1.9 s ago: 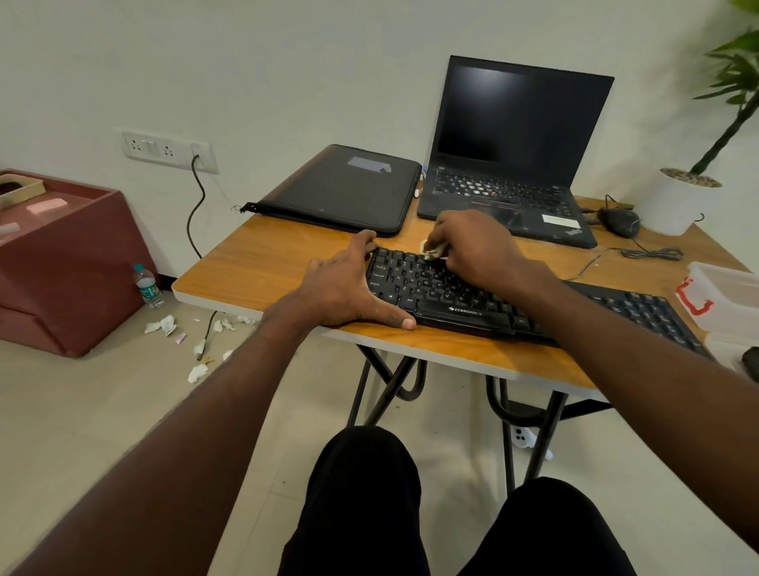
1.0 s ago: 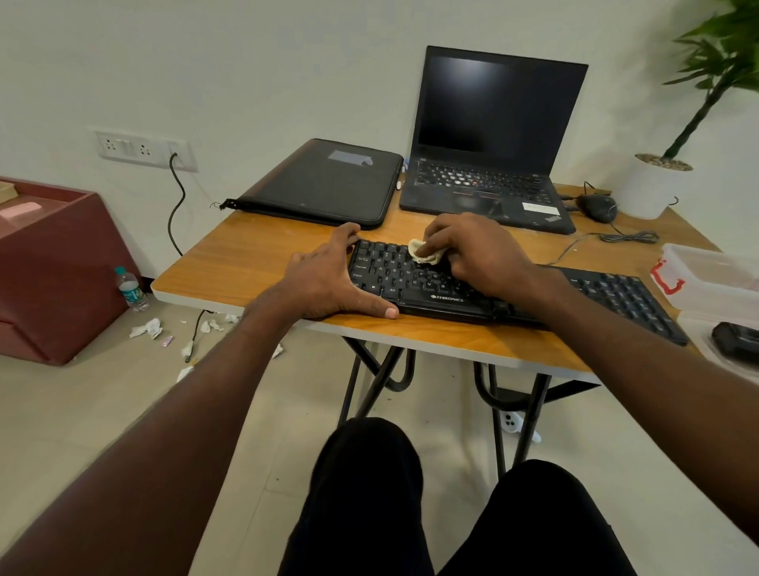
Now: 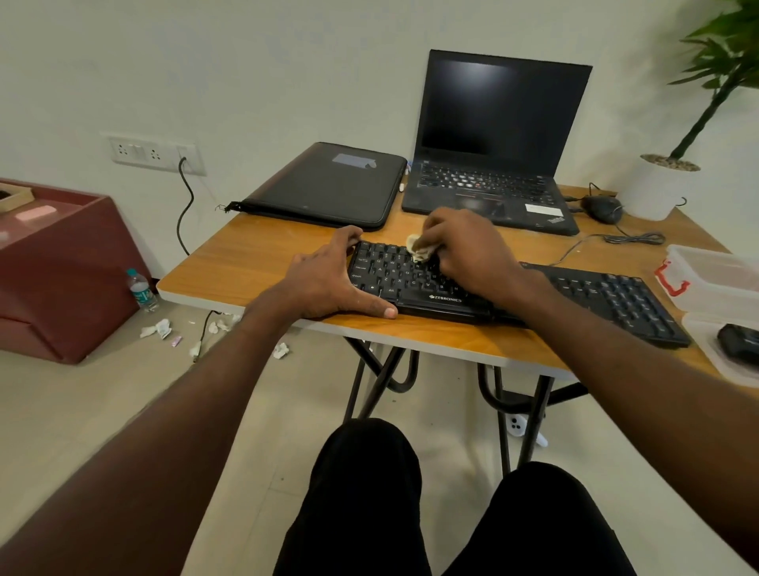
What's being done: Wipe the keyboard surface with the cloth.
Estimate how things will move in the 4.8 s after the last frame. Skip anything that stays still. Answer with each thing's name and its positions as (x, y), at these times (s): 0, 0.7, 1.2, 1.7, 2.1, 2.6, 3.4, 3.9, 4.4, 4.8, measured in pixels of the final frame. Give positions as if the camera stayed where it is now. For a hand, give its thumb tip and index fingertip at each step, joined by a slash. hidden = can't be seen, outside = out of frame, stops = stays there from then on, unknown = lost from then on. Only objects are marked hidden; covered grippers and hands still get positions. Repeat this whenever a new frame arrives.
small beige cloth: (420, 247) (444, 255) (442, 253) (433, 258) (485, 259) (445, 253) (474, 262) (471, 265) (483, 266) (465, 253)
left hand: (396, 313)/(363, 235) (396, 312)/(365, 236) (397, 313)/(365, 236) (394, 311)/(364, 235) (393, 312)/(361, 229) (421, 261)/(416, 232) (417, 264)/(413, 239) (415, 263)/(415, 241) (415, 262)/(414, 240) (448, 268)/(440, 225)
right hand: (440, 254)/(419, 244) (462, 259)/(438, 255) (466, 261)/(428, 248) (438, 260)/(416, 255) (492, 262)/(470, 254) (461, 250)/(443, 243) (473, 261)/(454, 252) (476, 263)/(459, 255) (491, 264)/(471, 256) (477, 257)/(463, 248)

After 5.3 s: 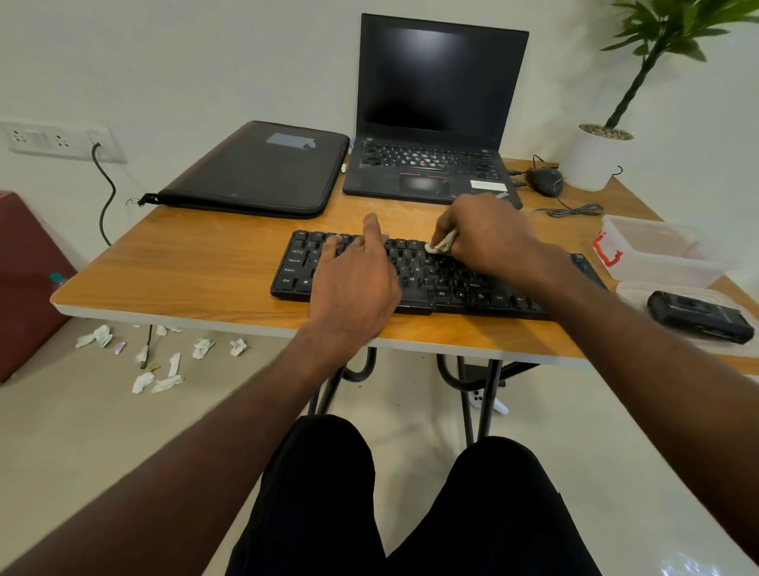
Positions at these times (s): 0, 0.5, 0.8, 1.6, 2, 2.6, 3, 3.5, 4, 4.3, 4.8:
small beige cloth: (441, 243) (416, 248) (460, 254) (420, 234) (443, 248) (438, 248) (433, 236) (443, 239) (462, 241) (459, 243) (455, 253)
left hand: (385, 256)/(371, 208) (384, 257)/(377, 224) (382, 258)/(380, 230) (384, 256)/(383, 235) (383, 256)/(383, 238) (382, 257)/(382, 238) (383, 258)/(383, 238) (407, 251)/(406, 221) (418, 260)/(414, 246) stops
right hand: (447, 242)/(429, 239) (419, 242)/(411, 235) (471, 247)/(455, 246) (423, 241)/(410, 233) (455, 253)/(431, 243) (435, 246)/(433, 231) (431, 248)/(425, 232) (436, 252)/(431, 235) (477, 243)/(460, 229) (479, 245)/(459, 231) (463, 248)/(451, 242)

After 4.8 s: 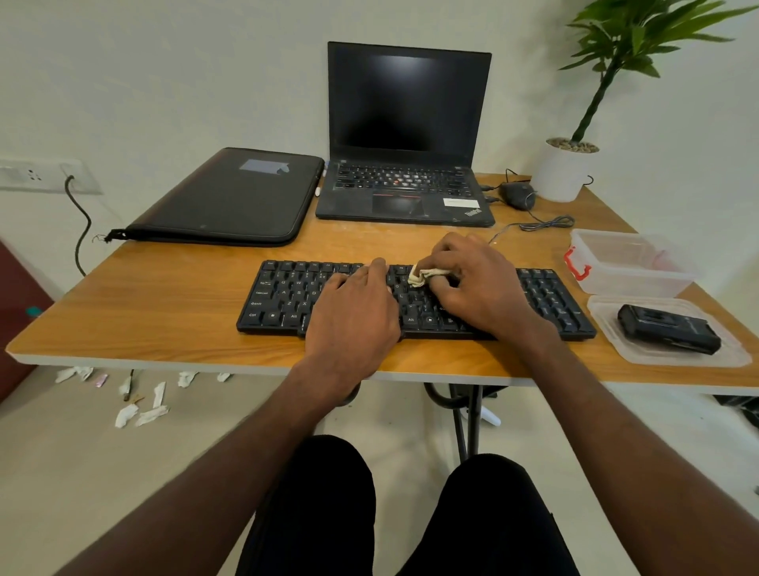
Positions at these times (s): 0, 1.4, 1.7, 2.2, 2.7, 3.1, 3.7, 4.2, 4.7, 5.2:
small beige cloth: (425, 276) (451, 271) (453, 272) (426, 278) (441, 273) (450, 263) (443, 274) (460, 265) (452, 262) (466, 268)
left hand: (385, 288)/(381, 269) (386, 290)/(389, 266) (386, 292)/(389, 266) (386, 291)/(389, 266) (387, 292)/(389, 265) (385, 292)/(389, 265) (387, 291)/(389, 266) (387, 291)/(390, 266) (424, 286)/(421, 269) (423, 289)/(418, 278)
right hand: (433, 271)/(421, 264) (441, 266)/(443, 265) (438, 270)/(438, 269) (427, 283)/(411, 269) (434, 271)/(427, 262) (444, 261)/(435, 249) (435, 273)/(426, 272) (446, 266)/(445, 269) (446, 263)/(442, 253) (467, 270)/(453, 264)

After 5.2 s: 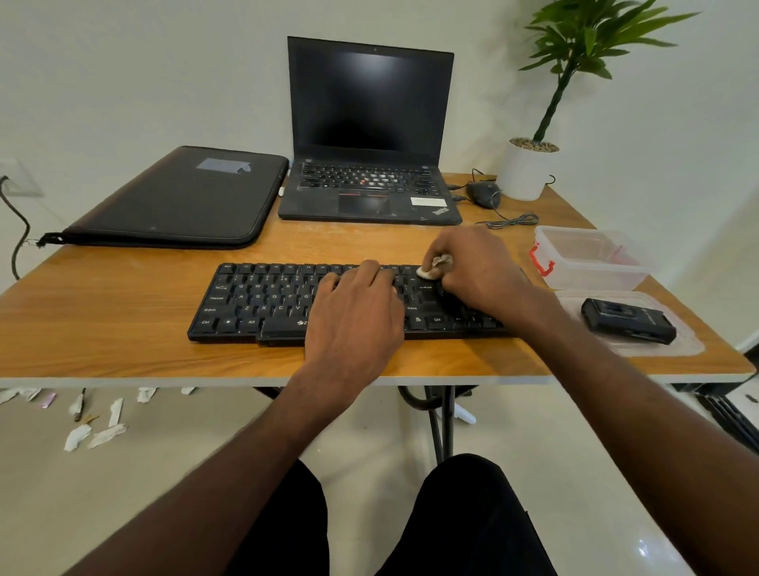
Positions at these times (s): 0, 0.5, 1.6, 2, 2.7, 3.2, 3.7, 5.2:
small beige cloth: (433, 267) (423, 273) (476, 272) (465, 273) (463, 274) (463, 261) (506, 262) (501, 274)
left hand: (389, 290)/(385, 278) (390, 290)/(386, 277) (381, 294)/(378, 280) (428, 292)/(422, 282) (424, 297)/(416, 284) stops
right hand: (435, 269)/(420, 263) (435, 276)/(416, 272) (480, 277)/(480, 260) (473, 286)/(459, 267) (479, 280)/(464, 265) (473, 262)/(455, 251) (519, 263)/(510, 252) (511, 278)/(506, 264)

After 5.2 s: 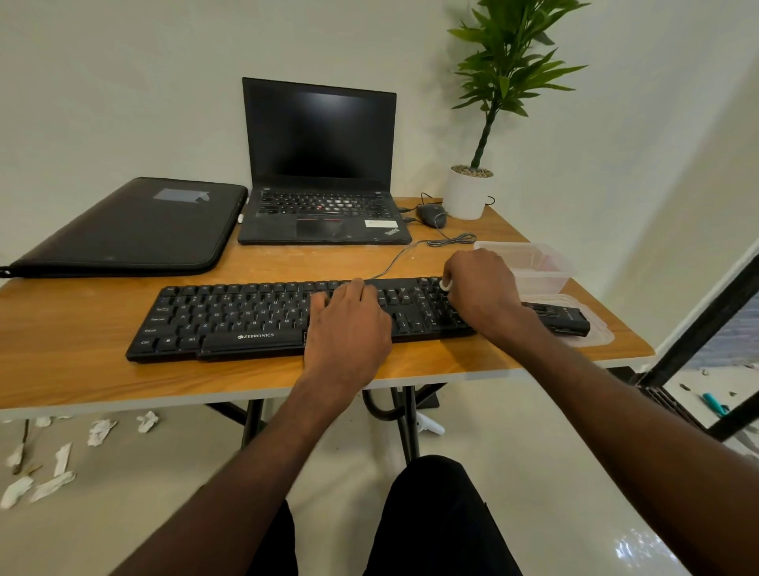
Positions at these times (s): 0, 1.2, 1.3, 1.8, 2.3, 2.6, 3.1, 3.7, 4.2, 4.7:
small beige cloth: (445, 284) (313, 297) (288, 292) (168, 294) (192, 308) (186, 303) (186, 308) (167, 297) (181, 307) (187, 314)
left hand: (376, 307)/(370, 298) (189, 312)/(158, 267) (196, 327)/(164, 266) (200, 359)/(163, 264) (200, 357)/(165, 271) stops
right hand: (453, 287)/(448, 275) (291, 258)/(282, 262) (244, 275)/(245, 263) (152, 303)/(144, 297) (178, 292)/(170, 295) (188, 303)/(181, 303) (177, 312)/(171, 307) (170, 296)/(167, 291) (191, 303)/(173, 309) (174, 299)/(174, 292)

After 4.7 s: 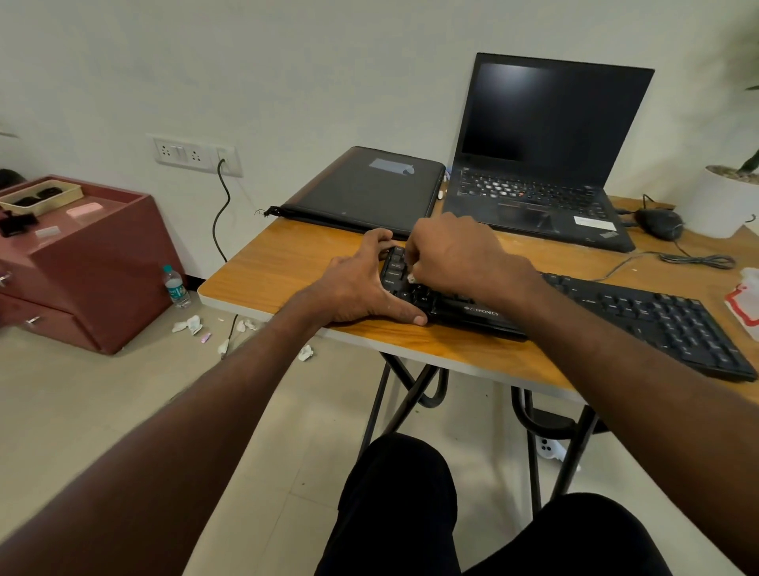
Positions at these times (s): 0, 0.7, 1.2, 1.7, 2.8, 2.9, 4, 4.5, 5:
small beige cloth: (412, 277) (402, 263) (435, 269) (441, 274) (429, 263) (459, 271) (443, 281) (480, 284) (440, 269)
left hand: (425, 321)/(395, 236) (427, 320)/(399, 238) (428, 322)/(396, 236) (427, 322)/(395, 237) (429, 321)/(397, 236) (429, 322)/(398, 237) (428, 320)/(397, 234) (427, 318)/(396, 234) (417, 245)/(410, 216)
right hand: (407, 261)/(405, 254) (404, 259)/(394, 250) (434, 265)/(422, 260) (453, 275)/(435, 267) (447, 267)/(429, 258) (474, 274)/(456, 264) (463, 288)/(442, 281) (498, 295)/(472, 287) (460, 276)/(438, 263)

